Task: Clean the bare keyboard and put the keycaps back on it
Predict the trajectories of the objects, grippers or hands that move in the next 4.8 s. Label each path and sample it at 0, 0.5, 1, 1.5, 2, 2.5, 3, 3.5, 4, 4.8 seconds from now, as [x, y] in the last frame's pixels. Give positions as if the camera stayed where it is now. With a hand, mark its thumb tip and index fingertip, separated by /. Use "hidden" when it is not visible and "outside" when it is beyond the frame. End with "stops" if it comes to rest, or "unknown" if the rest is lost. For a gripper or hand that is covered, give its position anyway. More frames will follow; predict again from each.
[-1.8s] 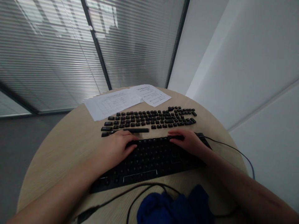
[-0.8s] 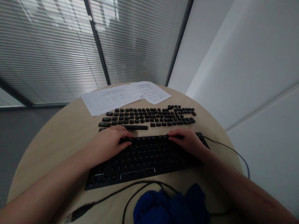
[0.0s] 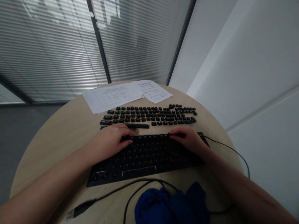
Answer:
left hand: [130, 140]/[135, 137] [130, 140]/[135, 137] [130, 140]/[135, 137] [130, 140]/[135, 137] [130, 140]/[135, 136] [131, 140]/[136, 137] [131, 139]/[136, 137] [145, 152]/[151, 142] [146, 160]/[153, 149] [147, 160]/[154, 150]
right hand: [171, 137]/[169, 135] [171, 138]/[168, 137] [171, 137]/[169, 137] [172, 137]/[169, 137] [174, 132]/[172, 131] [172, 137]/[169, 137] [172, 137]/[170, 138] [184, 117]/[180, 116] [174, 102]/[172, 102] [173, 108]/[172, 108]

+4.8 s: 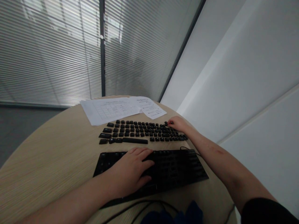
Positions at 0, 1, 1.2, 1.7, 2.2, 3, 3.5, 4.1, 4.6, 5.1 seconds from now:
black keycap: [166, 123] [166, 123] [166, 123] [166, 123] [166, 122] [174, 148] [172, 152] [172, 152] hidden hidden
left hand: [148, 178]/[155, 166] [146, 179]/[154, 167] [146, 178]/[154, 166] [146, 179]/[154, 166] [145, 173]/[154, 162] [125, 149]/[124, 151] [109, 150]/[107, 154] stops
right hand: [169, 125]/[168, 125] [169, 126]/[168, 125] [169, 126]/[168, 126] [168, 121]/[167, 121] [166, 123]/[164, 123] [175, 149]/[173, 149] [173, 154]/[170, 152] [172, 154]/[167, 141] [171, 154]/[167, 144] [175, 130]/[173, 128]

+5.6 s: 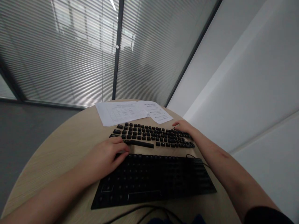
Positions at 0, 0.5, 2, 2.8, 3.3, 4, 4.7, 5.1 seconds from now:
black keycap: [176, 126] [176, 123] [182, 157] stops
left hand: [127, 152]/[128, 155] [140, 193]/[153, 170] [148, 170]/[152, 151] [148, 169]/[153, 151] [148, 169]/[152, 151] [148, 168]/[152, 151] [152, 169]/[150, 171] [145, 182]/[144, 181]
right hand: [173, 127]/[173, 125] [176, 125]/[174, 122] [183, 160]/[180, 157] [183, 159]/[180, 156] [183, 159]/[180, 156] [183, 158]/[179, 155] [184, 159]/[180, 157] [183, 160]/[181, 158]

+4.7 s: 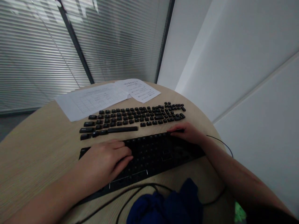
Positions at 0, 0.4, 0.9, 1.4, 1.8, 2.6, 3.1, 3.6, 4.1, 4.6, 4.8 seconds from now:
black keycap: [166, 103] [166, 103] [166, 103] [166, 103] [166, 103] [177, 109] [174, 131] [173, 131] [173, 131] [172, 131] hidden
left hand: [131, 157]/[131, 158] [128, 169]/[126, 169] [129, 170]/[125, 171] [125, 154]/[132, 150] [125, 156]/[131, 154] [126, 156]/[133, 153] [126, 153]/[133, 149] [127, 156]/[133, 149] stops
right hand: [170, 135]/[167, 133] [170, 136]/[168, 134] [170, 136]/[167, 135] [172, 110]/[168, 110] [168, 102]/[166, 102] [176, 109]/[174, 107] [175, 132]/[173, 130] [175, 133]/[171, 133] [175, 134]/[171, 134] [175, 132]/[171, 131] [177, 114]/[174, 112]

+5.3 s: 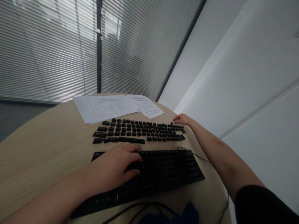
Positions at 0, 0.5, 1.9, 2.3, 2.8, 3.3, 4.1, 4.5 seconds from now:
black keycap: [171, 123] [171, 122] [182, 149] [181, 149] stops
left hand: [136, 170]/[143, 165] [138, 169]/[142, 165] [138, 165]/[141, 159] stops
right hand: [173, 122]/[173, 120] [170, 122]/[170, 120] [181, 152]/[177, 151] [181, 151]/[177, 151] [180, 152]/[176, 152] stops

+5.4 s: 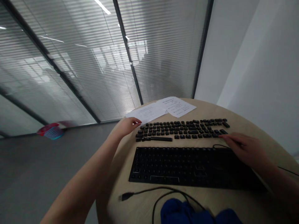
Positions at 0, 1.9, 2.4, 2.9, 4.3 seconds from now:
black keycap: [142, 126] [136, 152] stops
left hand: [140, 124]/[140, 124] [135, 155]/[134, 157] [137, 156]/[137, 158] [137, 157]/[137, 159] [136, 157]/[138, 152]

